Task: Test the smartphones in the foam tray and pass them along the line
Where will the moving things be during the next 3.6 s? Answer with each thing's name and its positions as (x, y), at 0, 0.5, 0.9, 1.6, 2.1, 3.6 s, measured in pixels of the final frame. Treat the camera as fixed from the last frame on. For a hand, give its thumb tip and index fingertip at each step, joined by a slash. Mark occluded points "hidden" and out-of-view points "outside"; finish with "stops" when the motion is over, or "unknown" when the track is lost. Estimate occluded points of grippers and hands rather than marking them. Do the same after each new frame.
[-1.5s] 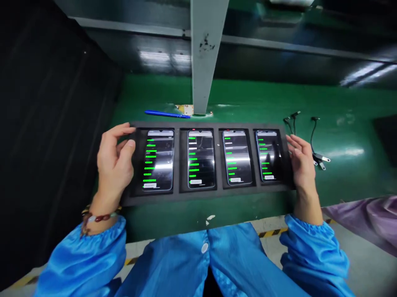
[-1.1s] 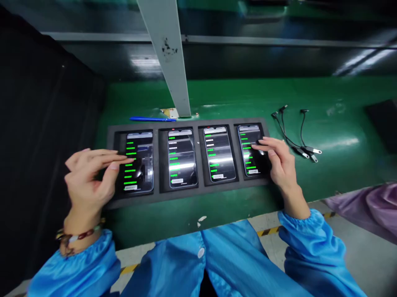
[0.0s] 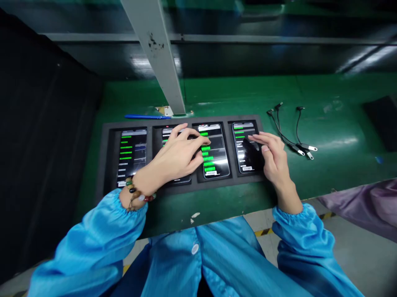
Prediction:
left hand: (199, 148)/(208, 141) (198, 145)/(210, 136) (199, 149)/(209, 139) (113, 154)/(122, 141) (112, 162)/(123, 150) (111, 165)/(121, 152)
right hand: (262, 146)/(251, 137) (263, 146)/(249, 139) (262, 146)/(248, 139) (225, 154)/(210, 143) (190, 157)/(175, 148) (225, 151)/(212, 142)

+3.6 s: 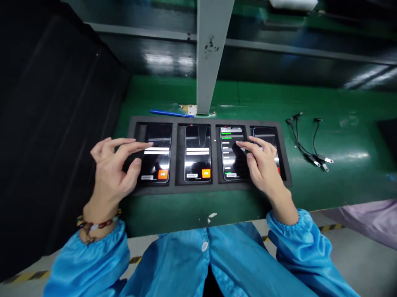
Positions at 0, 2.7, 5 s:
left hand: (141, 157)/(149, 146) (157, 158)/(155, 146) (132, 164)/(116, 149)
right hand: (249, 154)/(236, 144) (221, 152)/(231, 123) (239, 188)/(224, 174)

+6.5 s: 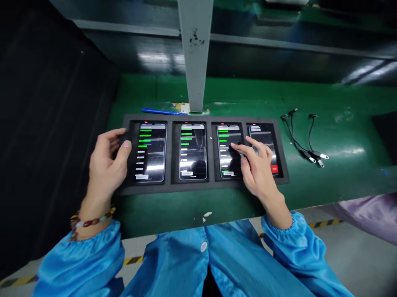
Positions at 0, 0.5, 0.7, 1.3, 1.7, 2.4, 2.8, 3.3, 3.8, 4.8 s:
black foam tray holding four smartphones: (210, 153) (210, 153) (210, 153) (206, 156) (203, 154) stops
left hand: (130, 144)/(124, 129) (135, 146)/(124, 128) (141, 149)/(126, 129) (115, 143)/(105, 128) (152, 140)/(128, 112) (151, 137)/(128, 113) (181, 138)/(167, 109) (193, 140)/(186, 112) (187, 138)/(190, 120) (126, 139)/(107, 120)
right hand: (242, 158)/(230, 146) (228, 159)/(217, 145) (261, 152)/(254, 138) (307, 144)/(296, 146) (288, 146)/(277, 143) (264, 146)/(260, 143) (259, 148)/(260, 138) (264, 145)/(260, 143) (219, 150)/(220, 141) (274, 146)/(270, 137)

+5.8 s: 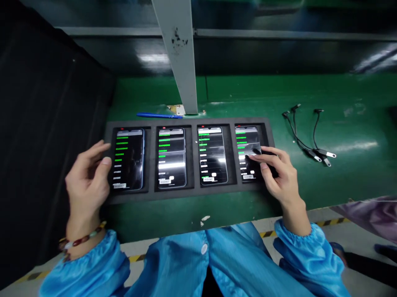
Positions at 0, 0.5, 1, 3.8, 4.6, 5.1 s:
black foam tray holding four smartphones: (194, 158) (194, 158) (194, 158) (203, 154) stops
left hand: (114, 158)/(109, 144) (115, 160)/(120, 149) (111, 163)/(112, 148) (118, 151)/(118, 144) (115, 157)/(117, 145) (115, 158)/(117, 145)
right hand: (262, 165)/(253, 158) (263, 164)/(252, 155) (233, 172)/(219, 162) (285, 143)/(286, 134) (272, 160)/(262, 149) (274, 158)/(264, 147)

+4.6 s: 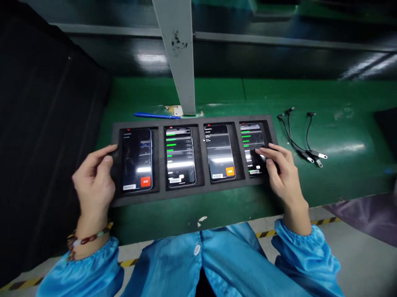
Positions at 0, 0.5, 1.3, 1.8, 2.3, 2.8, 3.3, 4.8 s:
left hand: (111, 157)/(113, 145) (111, 158)/(113, 145) (120, 162)/(128, 156) (168, 174)/(180, 163) (128, 174)/(142, 160) (126, 183)/(137, 168) (115, 174)/(117, 154) (124, 173)/(114, 155)
right hand: (268, 161)/(259, 150) (270, 159)/(260, 148) (267, 163)/(259, 156) (239, 170)/(226, 161) (270, 163)/(260, 151) (272, 165)/(263, 155) (268, 166)/(259, 155) (282, 158)/(279, 143)

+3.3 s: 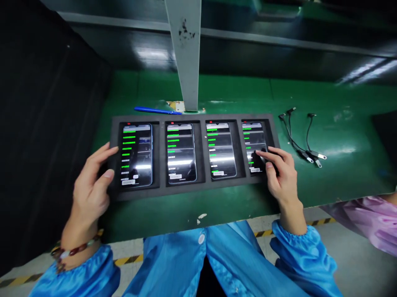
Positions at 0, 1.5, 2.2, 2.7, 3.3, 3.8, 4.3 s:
left hand: (115, 168)/(117, 148) (124, 168)/(114, 149) (118, 166)/(128, 157) (162, 165)/(173, 155) (207, 162)/(215, 151) (183, 149)/(190, 132) (115, 164)/(112, 146)
right hand: (269, 164)/(260, 154) (283, 157)/(281, 142) (276, 157)/(264, 147) (279, 166)/(269, 154) (275, 166)/(265, 153) (267, 167)/(257, 154) (207, 180)/(192, 168)

